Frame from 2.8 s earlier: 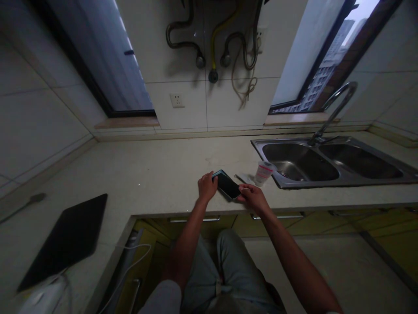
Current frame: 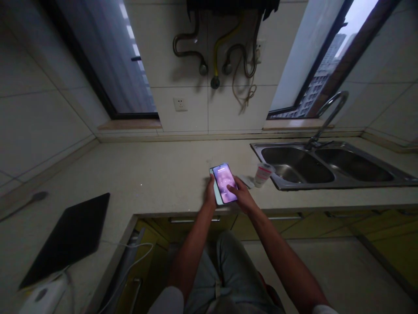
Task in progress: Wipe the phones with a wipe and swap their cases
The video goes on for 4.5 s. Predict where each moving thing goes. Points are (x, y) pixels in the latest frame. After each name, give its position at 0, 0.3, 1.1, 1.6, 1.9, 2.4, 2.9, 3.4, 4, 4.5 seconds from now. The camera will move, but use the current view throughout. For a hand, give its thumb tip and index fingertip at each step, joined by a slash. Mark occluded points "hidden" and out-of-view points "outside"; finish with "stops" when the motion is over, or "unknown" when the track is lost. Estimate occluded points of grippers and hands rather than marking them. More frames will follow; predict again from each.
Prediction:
black-screened smartphone: (225, 183) (222, 184) (223, 188) (227, 189) (222, 185) (216, 187) (215, 186) (215, 188) stops
teal phone case: (217, 189) (213, 181) (226, 192) hidden hidden hidden hidden hidden hidden hidden
left hand: (213, 173)/(228, 176) (219, 176)/(225, 178) (226, 185)/(229, 184) (233, 185)/(228, 181) (225, 179)/(225, 179) (218, 179)/(224, 180) (213, 175)/(222, 179) (210, 175)/(220, 178) (210, 175)/(222, 178) (216, 180)/(209, 180)
right hand: (227, 186)/(226, 176) (225, 186)/(223, 178) (226, 176)/(228, 181) (229, 176)/(234, 182) (230, 172)/(228, 175) (231, 188)/(226, 189) (232, 189)/(227, 190) (230, 193)/(225, 192) (227, 195)/(224, 193) (223, 195)/(222, 198)

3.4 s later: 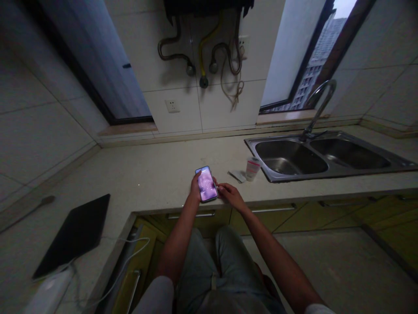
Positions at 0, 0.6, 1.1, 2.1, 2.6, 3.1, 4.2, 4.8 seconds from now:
small white wipe: (237, 176) (237, 176) (237, 176) (237, 176) (237, 176) (237, 176) (237, 176) (229, 184)
left hand: (202, 172)/(211, 174) (202, 172)/(214, 174) (208, 176)/(202, 177) (211, 182)/(196, 170) (212, 181)/(198, 170) (211, 179)/(200, 170) (205, 184)/(199, 180) (208, 185)/(198, 176)
right hand: (220, 187)/(216, 188) (218, 190)/(216, 189) (213, 190)/(214, 193) (239, 181)/(238, 179) (238, 182)/(236, 181) (237, 184)/(236, 181) (241, 182)/(238, 181) (234, 184)/(231, 181)

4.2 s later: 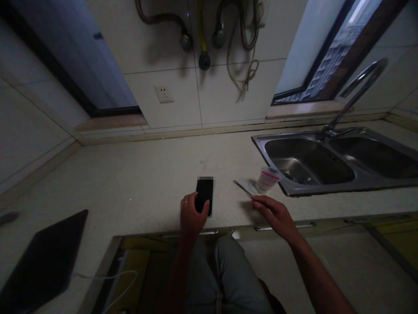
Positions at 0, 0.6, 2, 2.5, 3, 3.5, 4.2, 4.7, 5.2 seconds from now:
small white wipe: (246, 187) (236, 197) (275, 196) (255, 194) (255, 196) (254, 196) (235, 196) stops
left hand: (207, 201)/(200, 195) (211, 200)/(199, 188) (211, 199)/(202, 190) (207, 197)/(201, 190) (204, 199)/(201, 192) (204, 199)/(201, 191) (213, 201)/(199, 187) (215, 196)/(196, 185) (215, 194)/(201, 185)
right hand: (257, 205)/(251, 200) (243, 198)/(240, 193) (281, 193)/(279, 195) (254, 199)/(254, 189) (254, 200)/(253, 192) (255, 195)/(252, 191) (243, 206)/(241, 199) (215, 221)/(210, 205) (216, 228)/(210, 207)

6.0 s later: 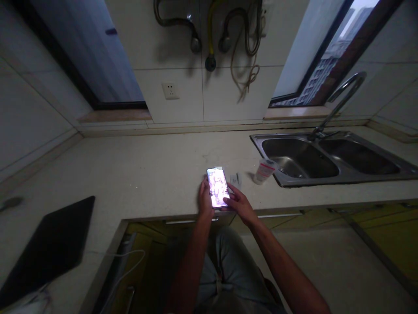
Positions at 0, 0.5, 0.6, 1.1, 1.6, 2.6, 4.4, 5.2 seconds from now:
teal phone case: hidden hidden hidden hidden hidden (225, 190) (224, 183) (214, 180)
left hand: (209, 180)/(209, 176) (207, 183)/(206, 178) (208, 183)/(207, 178) (209, 182)/(207, 176) (210, 182)/(210, 177) (216, 183)/(210, 179) (228, 186)/(217, 178) (224, 195)/(223, 190)
right hand: (223, 199)/(225, 182) (223, 199)/(223, 183) (223, 199)/(223, 183) (224, 199)/(225, 183) (225, 199)/(226, 183) (229, 206)/(224, 188) (230, 200)/(224, 190) (226, 198)/(221, 188)

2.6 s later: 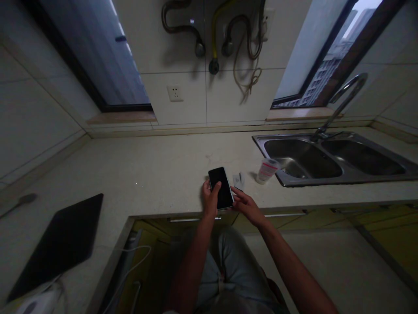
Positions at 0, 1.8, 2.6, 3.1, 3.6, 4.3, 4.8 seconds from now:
black-screened smartphone: (221, 188) (223, 184) (219, 181) (220, 187) (207, 173) (201, 182) (199, 182)
teal phone case: (228, 188) (229, 183) (219, 180) (222, 177) (244, 174) (235, 184) (235, 187)
left hand: (219, 182)/(213, 178) (230, 185)/(220, 177) (227, 194)/(226, 189) (224, 197)/(226, 185) (213, 179)/(207, 173) (207, 187)/(192, 177) (205, 187)/(192, 179)
right hand: (232, 203)/(227, 186) (233, 198)/(227, 188) (229, 196)/(224, 187) (233, 192)/(223, 180) (253, 183)/(251, 177) (240, 192)/(244, 185) (238, 193)/(242, 187)

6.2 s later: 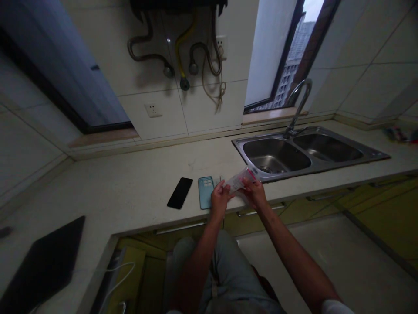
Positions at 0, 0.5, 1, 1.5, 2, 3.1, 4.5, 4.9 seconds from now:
small white wipe: (220, 180) (220, 180) (220, 180) (221, 184) (221, 189) (225, 202) (218, 196) (216, 193)
clear bottle with pink label: (240, 181) (234, 193) (246, 191) (264, 184) (260, 181) (239, 187) (244, 167) (244, 168)
left hand: (228, 184)/(225, 180) (213, 189)/(220, 187) (217, 189)/(223, 190) (227, 186)/(223, 185) (222, 184)/(218, 183) (221, 196)/(220, 191) (215, 195)/(216, 190) (212, 190)/(211, 192)
right hand: (243, 179)/(242, 177) (234, 194)/(235, 188) (254, 189)/(252, 187) (272, 181)/(270, 178) (265, 177)/(263, 172) (232, 190)/(236, 180) (235, 171)/(241, 165) (244, 171)/(252, 165)

